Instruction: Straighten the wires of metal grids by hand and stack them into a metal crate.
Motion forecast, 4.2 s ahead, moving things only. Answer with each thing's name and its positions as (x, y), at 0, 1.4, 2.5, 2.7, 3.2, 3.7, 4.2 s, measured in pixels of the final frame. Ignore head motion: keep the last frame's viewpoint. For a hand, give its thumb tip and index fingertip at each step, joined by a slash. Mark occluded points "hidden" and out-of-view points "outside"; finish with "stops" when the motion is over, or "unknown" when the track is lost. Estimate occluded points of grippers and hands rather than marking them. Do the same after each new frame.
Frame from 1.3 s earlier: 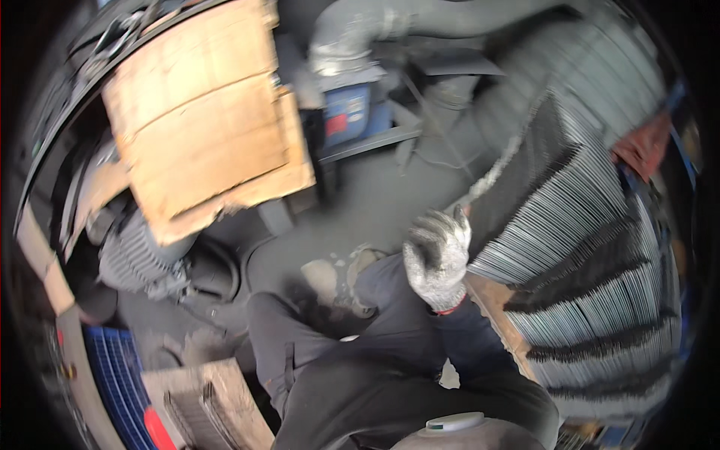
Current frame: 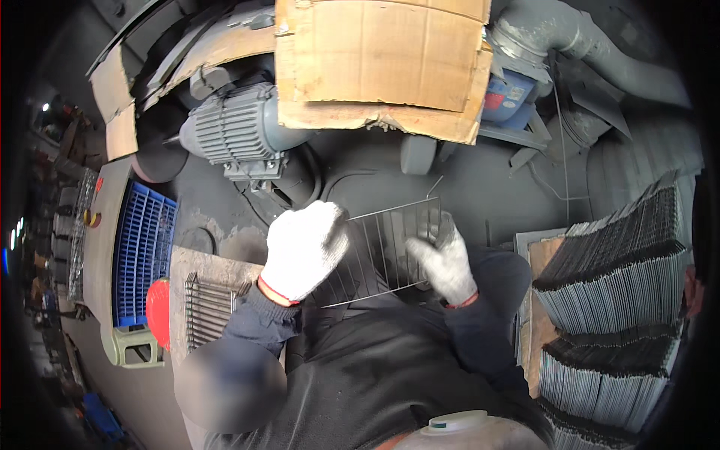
metal wire grid: (377, 252) (392, 214) (395, 216) (438, 222) (438, 222) (423, 219) (325, 224)
left hand: (336, 229)/(336, 213) (369, 202)/(364, 208) (373, 201)/(365, 205) (408, 201)/(406, 203) (410, 201)/(408, 203) (395, 197)/(393, 201) (290, 209)/(286, 209)
right hand: (412, 244)/(424, 214) (436, 205)/(435, 198) (435, 199)/(433, 198) (474, 212)/(473, 204) (477, 216)/(471, 212) (462, 216)/(461, 210) (376, 211)/(383, 203)

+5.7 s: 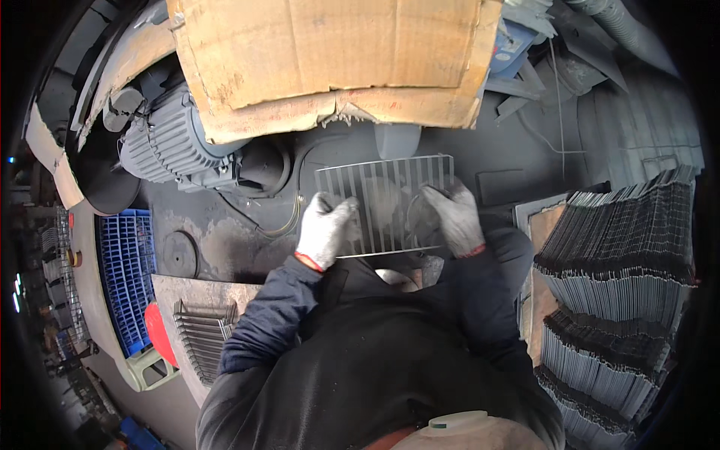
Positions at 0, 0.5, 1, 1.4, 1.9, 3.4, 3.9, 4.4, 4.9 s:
metal wire grid: (388, 206) (395, 207) (398, 211) (434, 211) (321, 240) (359, 220) (364, 234) (383, 220) (382, 198)
left hand: (353, 199)/(346, 200) (363, 204)/(358, 199) (360, 201)/(359, 200) (392, 193)/(388, 194) (281, 244)/(277, 231) (314, 227)/(303, 219) (313, 235)/(303, 227) (333, 219)/(324, 213) (346, 196)/(340, 189)
right hand: (428, 187)/(425, 181) (438, 192)/(435, 184) (446, 193)/(443, 198) (479, 191)/(471, 188) (364, 217)/(362, 206) (407, 214)/(412, 201) (416, 233)/(423, 216) (426, 218)/(432, 203) (421, 182)/(425, 174)

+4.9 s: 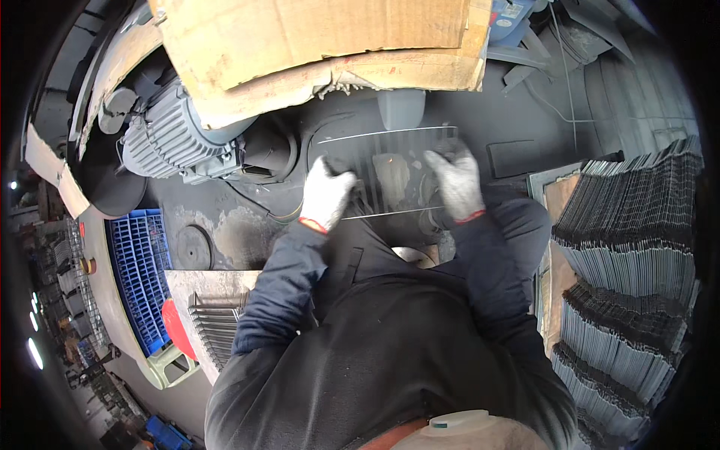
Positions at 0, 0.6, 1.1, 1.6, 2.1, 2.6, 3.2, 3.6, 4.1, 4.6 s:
metal wire grid: (391, 172) (369, 182) (403, 179) (439, 175) (337, 223) (419, 235) (446, 182) (416, 210) (422, 177) (393, 175)
left hand: (354, 173)/(347, 166) (332, 186)/(330, 173) (358, 165)/(363, 170) (389, 156)/(396, 162) (282, 222)/(288, 219) (372, 257)/(372, 237) (366, 213)/(353, 199) (361, 211)/(343, 209) (381, 171)/(375, 169) (355, 170)/(350, 172)
right hand: (430, 153)/(434, 144) (409, 153)/(410, 147) (456, 165)/(453, 154) (484, 160)/(480, 152) (397, 192)/(405, 175) (458, 242)/(460, 212) (473, 206)/(468, 187) (475, 191)/(483, 160) (468, 164)/(467, 157) (433, 162)/(433, 160)

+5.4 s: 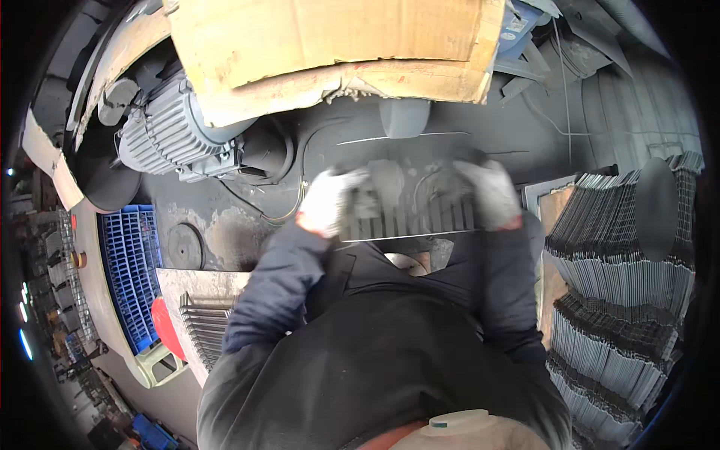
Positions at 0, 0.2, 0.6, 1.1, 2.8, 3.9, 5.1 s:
metal wire grid: (407, 186) (388, 187) (561, 231) (689, 283) hidden hidden hidden
metal wire grid: hidden hidden hidden hidden (659, 291) (414, 203) (428, 187)
left hand: (370, 175)/(368, 178) (350, 171)/(351, 177) (461, 201)/(456, 184) (369, 240)/(404, 253) (173, 311)/(173, 310) (369, 190)/(365, 187) (391, 170)/(386, 168)
right hand: (459, 172)/(450, 165) (443, 169)/(439, 162) (625, 258)/(629, 233) unknown

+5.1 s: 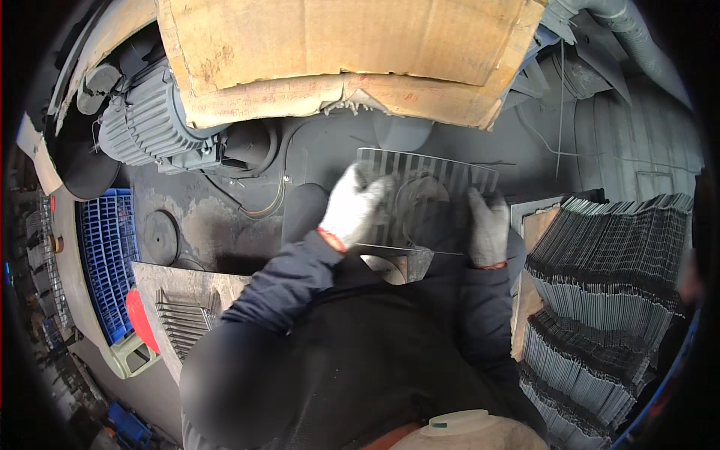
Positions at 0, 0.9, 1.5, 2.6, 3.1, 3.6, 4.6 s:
metal wire grid: (423, 202) (369, 199) (380, 197) (378, 240) (382, 229) (404, 191) (416, 216)
left hand: (388, 181)/(383, 177) (329, 180)/(324, 185) (342, 174)/(338, 175) (326, 245)/(319, 228) (332, 232)/(319, 224) (370, 171)/(362, 170) (360, 239)/(343, 197)
right hand: (471, 189)/(470, 182) (415, 173)/(416, 187) (427, 193)/(429, 197) (430, 234)/(431, 218) (436, 219)/(438, 207) (450, 173)/(447, 172) (437, 257)/(441, 232)

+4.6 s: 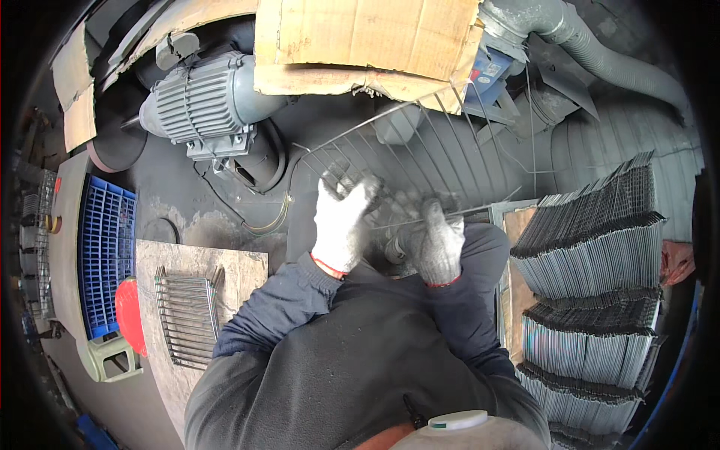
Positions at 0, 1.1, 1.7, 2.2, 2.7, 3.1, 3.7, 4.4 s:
metal wire grid: (411, 169) (409, 188) (411, 190) (420, 192) (334, 204) (380, 217) (377, 223) (374, 230)
left hand: (370, 181)/(354, 163) (375, 171)/(368, 176) (380, 172)/(378, 175) (388, 167)/(388, 173) (291, 192)/(291, 192) (336, 225)/(330, 219) (333, 225)/(326, 217) (328, 229)/(320, 219)
right hand: (429, 204)/(430, 186) (443, 180)/(440, 178) (458, 192)/(452, 184) (471, 188)/(462, 178) (378, 187)/(373, 181) (423, 211)/(425, 198) (424, 223)/(426, 208) (413, 227)/(415, 216)

